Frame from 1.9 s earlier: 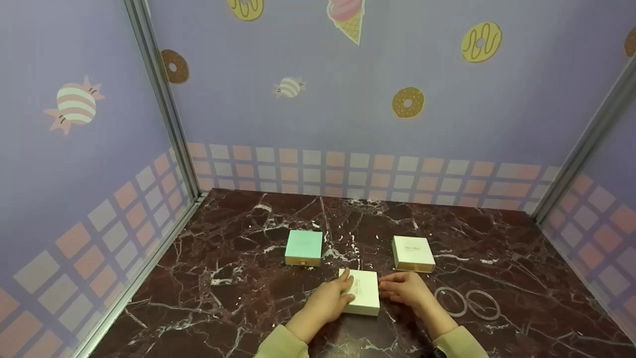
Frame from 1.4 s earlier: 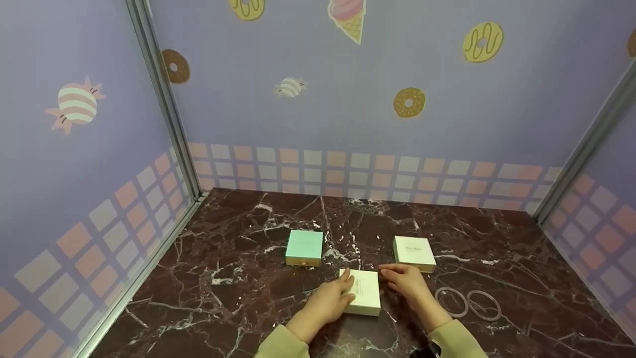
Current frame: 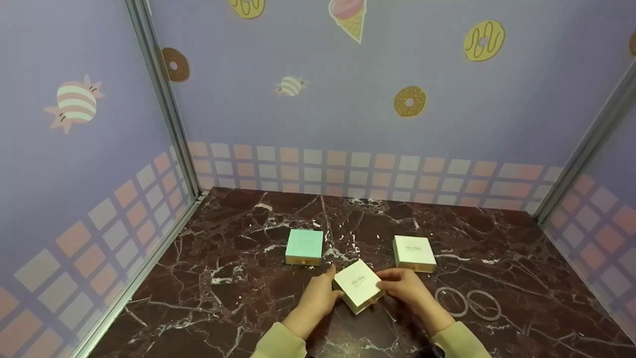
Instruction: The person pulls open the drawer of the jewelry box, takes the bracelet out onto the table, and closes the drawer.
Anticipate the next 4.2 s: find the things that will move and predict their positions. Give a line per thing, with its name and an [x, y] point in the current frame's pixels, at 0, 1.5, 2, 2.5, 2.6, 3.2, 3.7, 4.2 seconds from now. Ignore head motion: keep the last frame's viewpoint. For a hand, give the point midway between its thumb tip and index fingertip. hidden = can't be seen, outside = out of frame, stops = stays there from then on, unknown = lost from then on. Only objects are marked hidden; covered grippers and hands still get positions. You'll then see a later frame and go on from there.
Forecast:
cream jewelry box: [359, 285] [359, 290] [359, 281] [356, 264] [355, 261] [353, 252] stops
left hand: [335, 274] [342, 276] [341, 268] [338, 252] [337, 249] [335, 241] [334, 240] [347, 225]
right hand: [372, 277] [374, 282] [373, 274] [369, 258] [368, 255] [366, 246] [366, 246] [376, 233]

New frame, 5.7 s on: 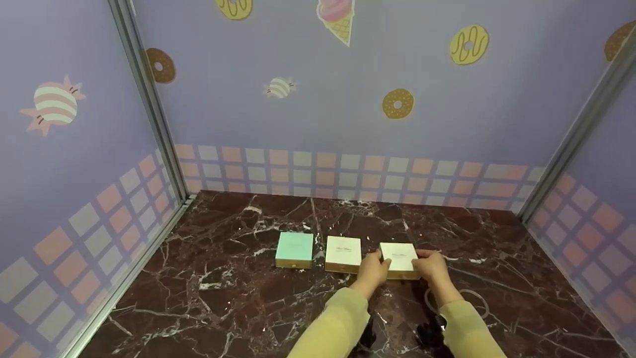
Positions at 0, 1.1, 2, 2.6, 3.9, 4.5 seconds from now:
cream jewelry box: [399, 261] [395, 275] [385, 294] [365, 300] [363, 307] [362, 304]
left hand: [381, 250] [375, 263] [365, 281] [346, 289] [351, 296] [350, 295]
right hand: [412, 252] [406, 269] [396, 287] [377, 292] [368, 289] [380, 305]

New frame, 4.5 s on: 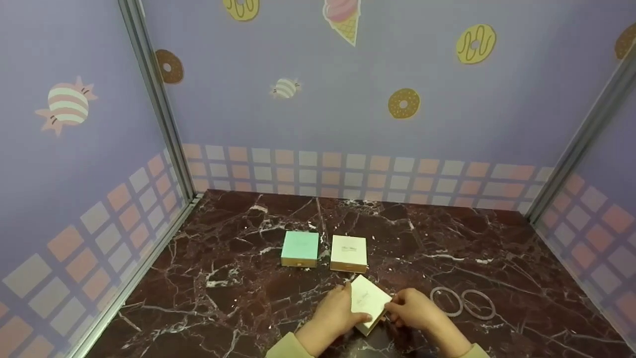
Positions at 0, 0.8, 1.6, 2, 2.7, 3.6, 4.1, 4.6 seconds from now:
right hand: [385, 305] [379, 291] [378, 292] [378, 293] [381, 290] [384, 293] stops

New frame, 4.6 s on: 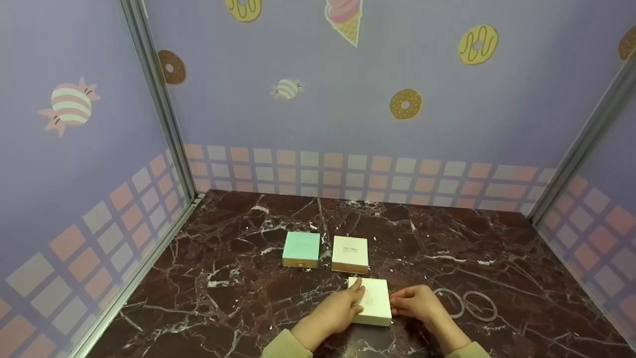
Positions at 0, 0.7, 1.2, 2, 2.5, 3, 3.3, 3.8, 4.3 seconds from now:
right hand: [385, 298] [387, 299] [389, 299] [392, 299] [395, 300] [400, 301] [404, 301] [410, 300] [414, 301]

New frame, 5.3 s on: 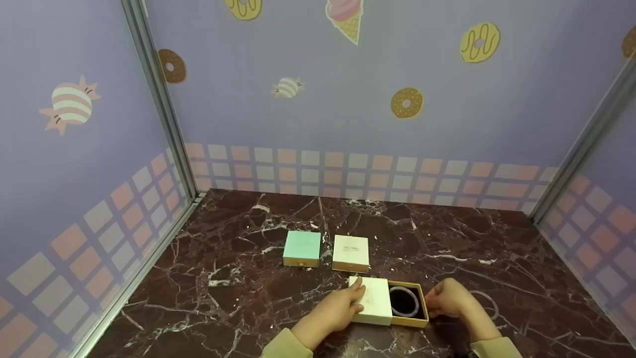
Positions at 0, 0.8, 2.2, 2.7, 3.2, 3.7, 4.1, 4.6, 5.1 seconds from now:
right hand: [421, 302] [422, 302] [410, 277] [402, 283] stops

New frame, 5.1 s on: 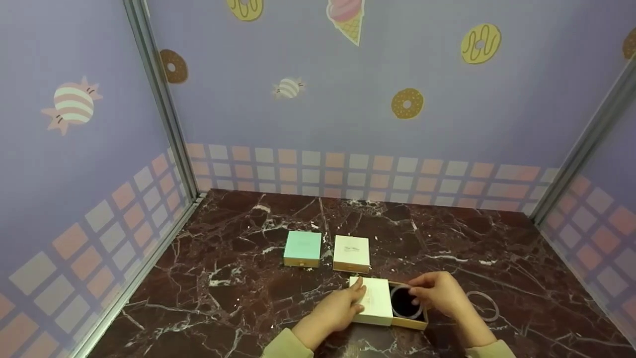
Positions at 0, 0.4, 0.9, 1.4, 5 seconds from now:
translucent bangle bracelet: [405, 301] [409, 299] [412, 296] [435, 288] [511, 302]
right hand: [405, 285] [410, 282] [413, 280] [436, 274] [517, 299]

